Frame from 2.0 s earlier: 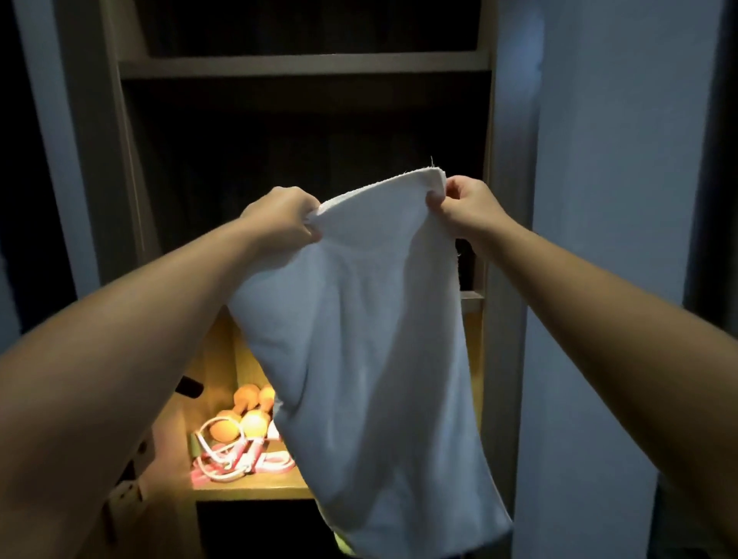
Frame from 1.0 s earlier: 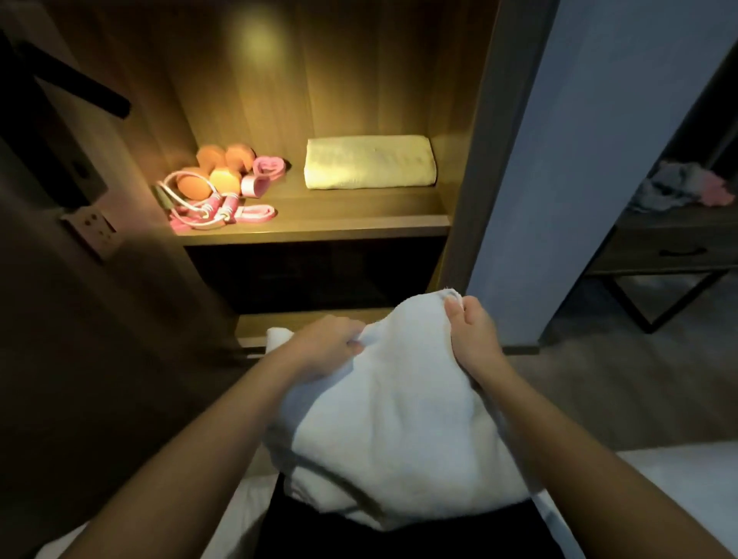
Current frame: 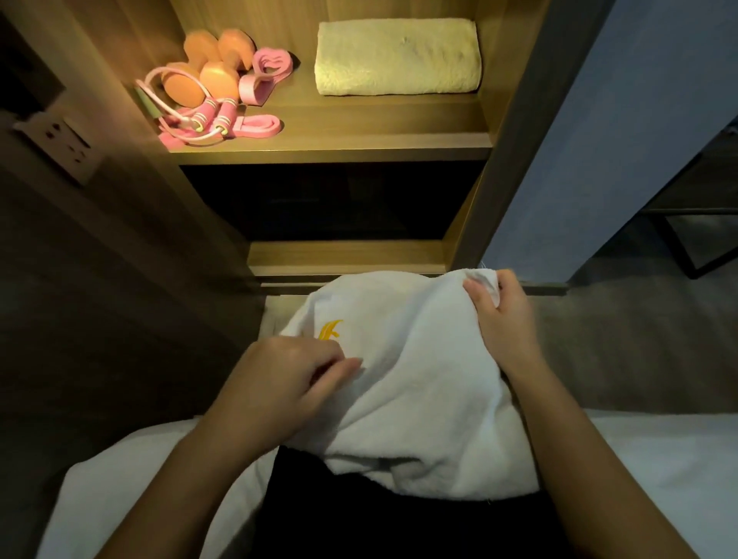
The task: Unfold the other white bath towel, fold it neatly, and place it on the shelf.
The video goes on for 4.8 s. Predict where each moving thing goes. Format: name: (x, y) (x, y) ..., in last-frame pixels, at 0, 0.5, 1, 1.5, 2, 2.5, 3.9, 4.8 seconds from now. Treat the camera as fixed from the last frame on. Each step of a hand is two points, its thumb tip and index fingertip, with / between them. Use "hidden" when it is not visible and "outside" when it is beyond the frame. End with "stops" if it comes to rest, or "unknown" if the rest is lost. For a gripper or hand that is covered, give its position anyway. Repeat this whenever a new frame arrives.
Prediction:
white bath towel: (409, 386) (413, 393) (411, 389) (416, 104) (426, 116) (438, 139) (453, 159) (441, 95)
left hand: (359, 356)/(341, 380) (358, 382)/(338, 341) (299, 350)/(289, 363) outside outside (232, 151)/(240, 131) (255, 143)/(264, 136) outside
right hand: (467, 278)/(474, 279) (473, 289)/(485, 284) (493, 279)/(497, 277) outside outside outside outside outside

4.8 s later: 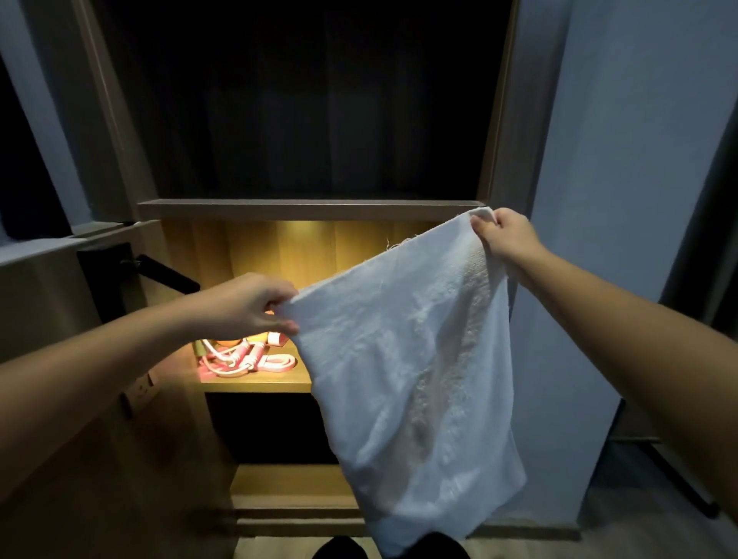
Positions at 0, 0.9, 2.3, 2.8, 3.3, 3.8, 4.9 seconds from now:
white bath towel: (409, 375) (386, 362) (384, 362) (370, 371) (386, 358) (387, 356) (369, 353)
left hand: (299, 329)/(300, 321) (285, 247)/(279, 241) (289, 212)/(294, 218) (286, 238)/(287, 251) (295, 225)/(298, 236) (311, 290)/(309, 304) (288, 242)/(290, 256)
right hand: (472, 215)/(478, 229) (472, 212)/(474, 230) (477, 215)/(480, 223) (453, 242)/(455, 250) (459, 222)/(458, 233) (450, 301)/(458, 316) (451, 243)/(456, 264)

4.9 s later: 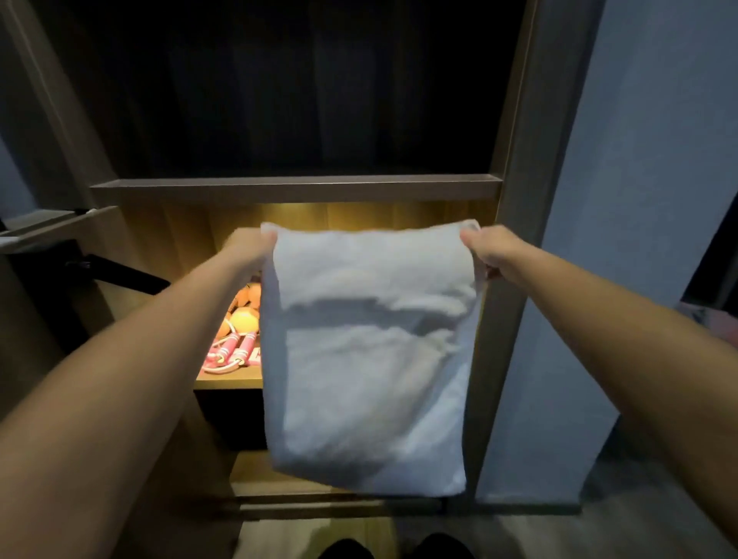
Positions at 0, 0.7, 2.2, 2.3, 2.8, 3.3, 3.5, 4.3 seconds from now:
white bath towel: (369, 357) (389, 390) outside outside outside outside outside outside
left hand: (270, 231)/(273, 248) (262, 238)/(279, 249) (260, 455)/(266, 476) (274, 468)/(275, 489) (299, 517)/(296, 534) (340, 493)/(336, 507) (371, 498)/(355, 510) (359, 519)/(352, 521)
right hand: (462, 228)/(467, 251) (501, 231)/(489, 251) (509, 453)/(506, 479) (493, 465)/(489, 481) (471, 502)/(474, 511) (444, 489)/(451, 504) (419, 494)/(435, 507) (426, 519)/(423, 519)

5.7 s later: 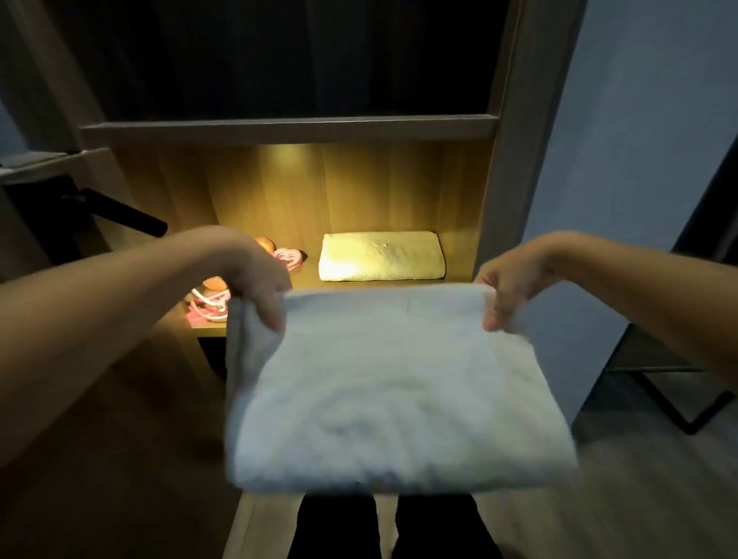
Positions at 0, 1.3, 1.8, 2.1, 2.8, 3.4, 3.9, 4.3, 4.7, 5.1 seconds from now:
white bath towel: (392, 392) (373, 363) (369, 456) (392, 549) outside (386, 557) outside outside stops
left hand: (276, 331)/(268, 326) (283, 282)/(276, 285) (233, 373)/(247, 376) (256, 402)/(259, 408) (287, 437)/(275, 449) (286, 516)/(282, 555) outside (334, 550)/(321, 499) outside/(347, 521) (319, 503)/(289, 469)
right hand: (491, 335)/(486, 333) (462, 286)/(460, 278) (510, 367)/(492, 371) (512, 402)/(500, 406) (463, 420)/(475, 438) (471, 482)/(482, 518) (493, 543)/outside (432, 537)/(446, 483) outside/(431, 508) (443, 480)/(463, 449)

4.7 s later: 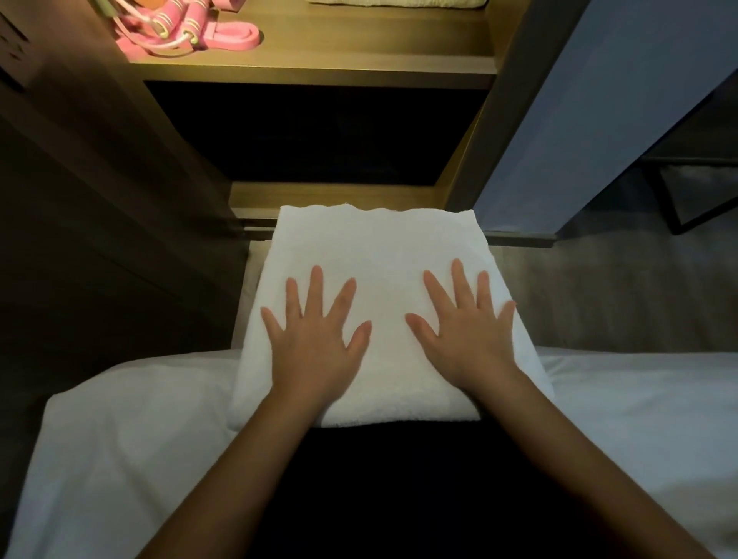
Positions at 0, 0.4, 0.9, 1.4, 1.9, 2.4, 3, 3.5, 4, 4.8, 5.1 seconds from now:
white bath towel: (386, 317) (386, 320) (385, 323) (388, 326) (388, 327) (390, 330) (384, 317) (387, 320) (388, 333) (388, 330) (388, 325)
left hand: (370, 322)/(346, 273) (315, 256)/(281, 226) (360, 237)/(344, 215) (297, 217)/(301, 245) (312, 202)/(297, 198) (346, 225)/(337, 209) (364, 285)/(356, 249) (379, 334)/(369, 287) (339, 410)/(348, 337) (249, 403)/(264, 354) (234, 380)/(247, 348)
right hand: (411, 313)/(432, 266) (450, 240)/(475, 216) (398, 241)/(416, 218) (462, 215)/(460, 240) (443, 202)/(456, 197) (425, 223)/(437, 212) (406, 281)/(411, 245) (396, 353)/(396, 297) (451, 405)/(433, 339) (519, 388)/(504, 343) (538, 370)/(527, 346)

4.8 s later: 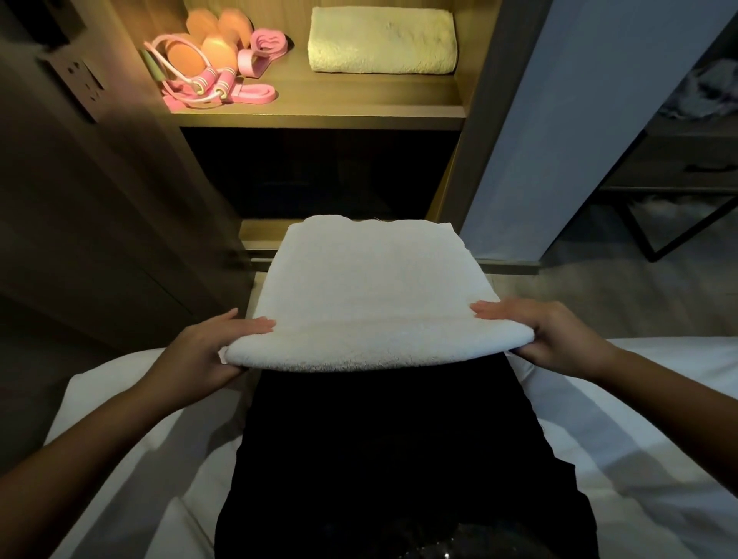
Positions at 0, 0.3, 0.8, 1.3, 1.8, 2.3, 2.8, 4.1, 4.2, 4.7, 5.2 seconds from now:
white bath towel: (378, 297) (377, 287) (385, 280) (370, 288) (373, 270) (367, 281) (373, 266) (367, 260) (365, 258) (367, 260) (370, 253)
left hand: (256, 366)/(272, 318) (246, 337)/(258, 310) (253, 233)/(265, 248) (250, 304)/(252, 301) (263, 247)/(264, 262) (257, 268)/(256, 286) (346, 272)/(345, 247) (325, 297)/(323, 252) (319, 289)/(314, 257) (272, 298)/(284, 252) (355, 286)/(355, 250)
right hand: (494, 347)/(478, 308) (507, 326)/(494, 302) (499, 282)/(491, 260) (499, 260)/(491, 244) (474, 237)/(462, 252) (458, 251)/(469, 259) (426, 248)/(414, 235) (395, 288)/(390, 259) (392, 286)/(388, 256) (390, 287)/(385, 259) (396, 288)/(386, 245)

